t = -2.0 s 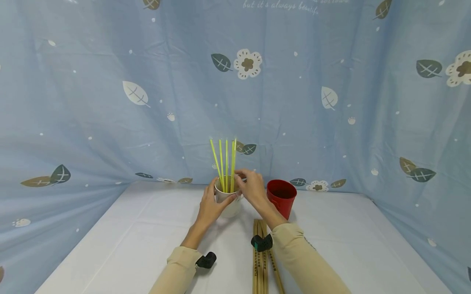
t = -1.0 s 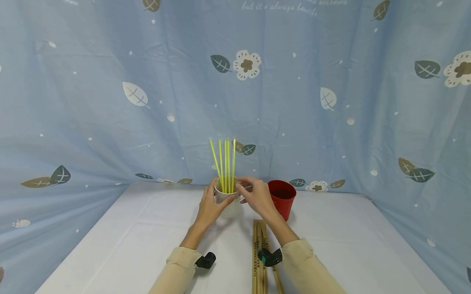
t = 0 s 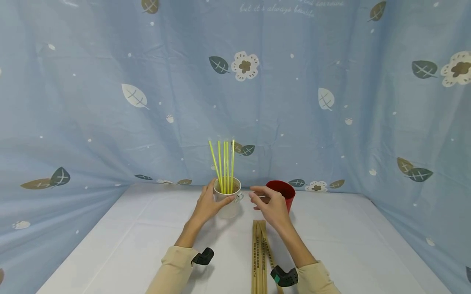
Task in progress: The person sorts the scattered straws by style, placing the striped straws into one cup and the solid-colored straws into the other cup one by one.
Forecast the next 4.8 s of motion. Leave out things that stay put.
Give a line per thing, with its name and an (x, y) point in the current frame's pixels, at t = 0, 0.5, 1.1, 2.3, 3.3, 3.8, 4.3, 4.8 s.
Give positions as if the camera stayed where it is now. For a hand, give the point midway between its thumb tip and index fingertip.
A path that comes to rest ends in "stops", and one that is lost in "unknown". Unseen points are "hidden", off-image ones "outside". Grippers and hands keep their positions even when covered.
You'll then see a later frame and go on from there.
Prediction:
left hand: (221, 189) (220, 188) (230, 181) (255, 208) (256, 234) (256, 237) (254, 239) (253, 243)
right hand: (249, 193) (253, 192) (260, 188) (278, 187) (278, 192) stops

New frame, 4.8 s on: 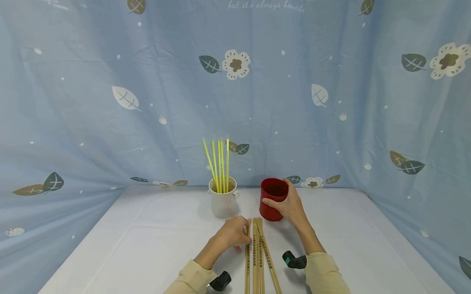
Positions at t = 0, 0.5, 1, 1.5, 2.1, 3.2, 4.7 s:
brown paper-wrapped straw: (248, 258) (245, 258) (239, 258) (237, 257) (238, 251) (245, 230) (255, 183)
left hand: (249, 241) (248, 243) (244, 243) (243, 241) (246, 228) (246, 204) (253, 161)

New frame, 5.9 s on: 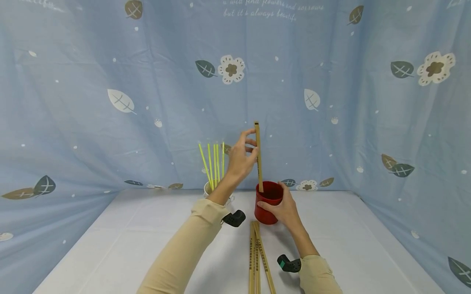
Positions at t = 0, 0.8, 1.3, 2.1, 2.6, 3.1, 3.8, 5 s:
brown paper-wrapped straw: (259, 158) (266, 173) (271, 180) (271, 182) (268, 181) stops
left hand: (256, 139) (265, 156) (270, 166) (270, 173) (267, 173) (262, 176) (260, 186) (250, 220)

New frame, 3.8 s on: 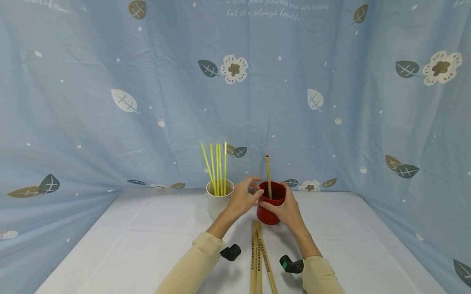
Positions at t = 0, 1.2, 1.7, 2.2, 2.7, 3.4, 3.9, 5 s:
brown paper-wrapped straw: (253, 262) (253, 262) (253, 262) (251, 262) (247, 261) (237, 259) (233, 258) (235, 249)
left hand: (262, 186) (253, 220) (254, 233) (254, 241) (250, 242) (243, 243) (241, 242) (242, 232)

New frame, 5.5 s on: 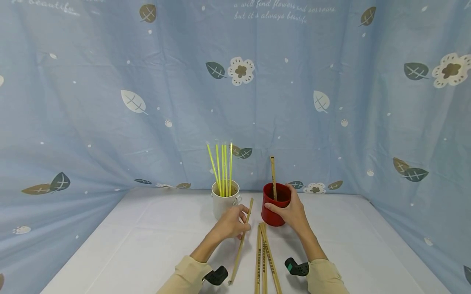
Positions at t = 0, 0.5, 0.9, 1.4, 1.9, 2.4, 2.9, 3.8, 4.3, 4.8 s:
brown paper-wrapped straw: (242, 240) (243, 233) (245, 225) (245, 213) (248, 193) (252, 171) (256, 165) (263, 162) (267, 167) (271, 175)
left hand: (247, 222) (247, 213) (246, 205) (242, 197) (246, 179) (249, 157) (252, 150) (260, 146) (265, 152) (269, 163)

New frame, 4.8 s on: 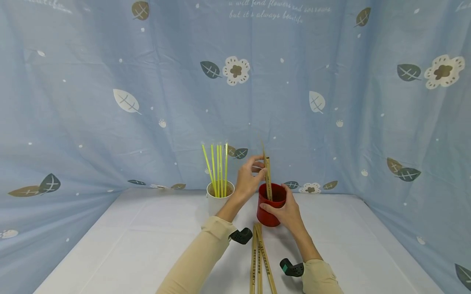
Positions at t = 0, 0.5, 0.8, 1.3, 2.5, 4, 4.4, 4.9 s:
left hand: (265, 163) (269, 172) (269, 175) (270, 178) (269, 179) (266, 188) (259, 195) (254, 206)

